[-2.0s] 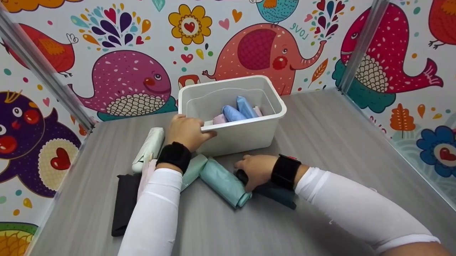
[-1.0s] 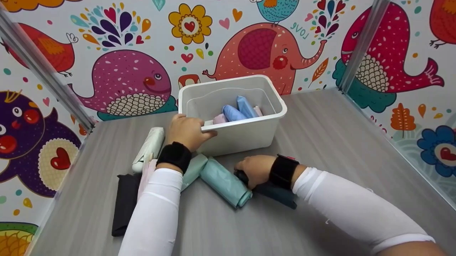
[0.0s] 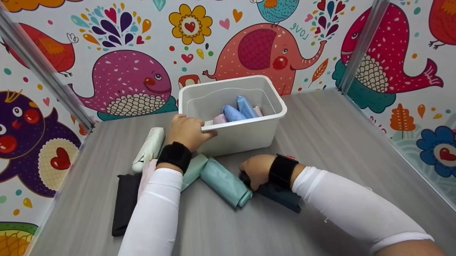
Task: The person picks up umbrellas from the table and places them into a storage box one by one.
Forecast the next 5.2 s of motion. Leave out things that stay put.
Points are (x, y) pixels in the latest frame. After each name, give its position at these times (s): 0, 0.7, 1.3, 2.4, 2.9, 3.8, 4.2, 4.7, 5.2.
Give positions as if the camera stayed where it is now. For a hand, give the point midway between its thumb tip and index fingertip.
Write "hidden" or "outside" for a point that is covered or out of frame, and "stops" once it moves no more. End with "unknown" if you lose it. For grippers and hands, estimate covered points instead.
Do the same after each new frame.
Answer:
dark green folded umbrella: (272, 193) (270, 182) (254, 169) (237, 89) (228, 91) (221, 115) (222, 112) (217, 118) (217, 118)
right hand: (249, 184) (247, 171) (241, 156) (252, 80) (238, 88) (231, 118) (230, 112) (227, 123) (226, 124)

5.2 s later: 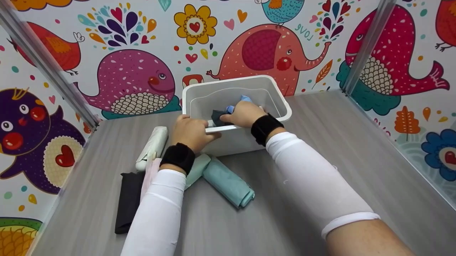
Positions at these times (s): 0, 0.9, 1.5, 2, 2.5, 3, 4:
right hand: (229, 124) (232, 124) (228, 114) (227, 108) (227, 112) (218, 133) (219, 170)

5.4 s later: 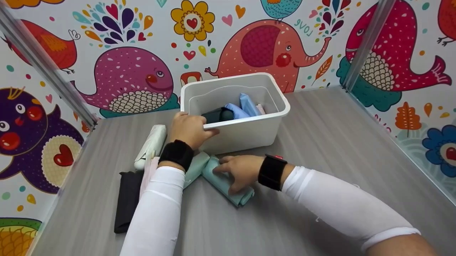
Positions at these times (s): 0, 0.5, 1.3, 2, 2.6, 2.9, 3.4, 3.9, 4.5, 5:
teal folded umbrella: (227, 181) (228, 181) (236, 173) (248, 167) (245, 152) (243, 139) (245, 126) (249, 83) stops
right hand: (221, 185) (221, 186) (236, 178) (257, 168) (254, 155) (253, 143) (253, 130) (256, 94) stops

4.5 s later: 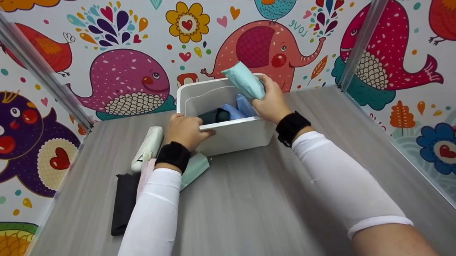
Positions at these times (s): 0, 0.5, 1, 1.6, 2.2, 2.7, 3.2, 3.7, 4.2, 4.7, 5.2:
teal folded umbrella: (246, 82) (246, 84) (246, 89) (248, 94) (247, 99) (247, 100) (249, 101) (250, 101) (250, 100) (256, 104) (256, 104)
right hand: (253, 90) (255, 93) (253, 95) (251, 99) (251, 105) (251, 106) (255, 114) (256, 117) (254, 111) (252, 106) (267, 101)

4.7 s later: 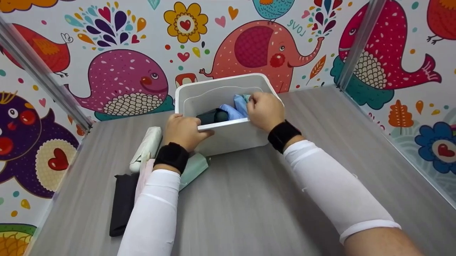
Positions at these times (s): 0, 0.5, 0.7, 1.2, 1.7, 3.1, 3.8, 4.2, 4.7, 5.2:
pale mint green folded umbrella: (190, 172) (190, 172) (190, 172) (190, 172) (190, 172) (193, 178) (202, 158) (207, 151) (210, 135) (208, 96)
left hand: (206, 137) (206, 137) (206, 136) (197, 131) (183, 155) (190, 177) (199, 158) (203, 154) (204, 136) (198, 98)
right hand: (250, 106) (265, 101) (272, 106) stops

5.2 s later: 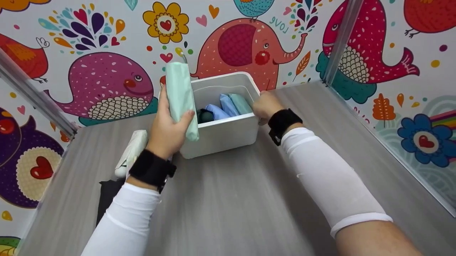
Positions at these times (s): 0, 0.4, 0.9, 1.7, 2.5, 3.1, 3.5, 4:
pale mint green folded umbrella: (182, 99) (183, 91) (180, 94) (180, 97) (186, 100) (186, 100) (191, 103) (191, 102)
left hand: (178, 100) (178, 90) (175, 94) (177, 102) (185, 108) (186, 108) stops

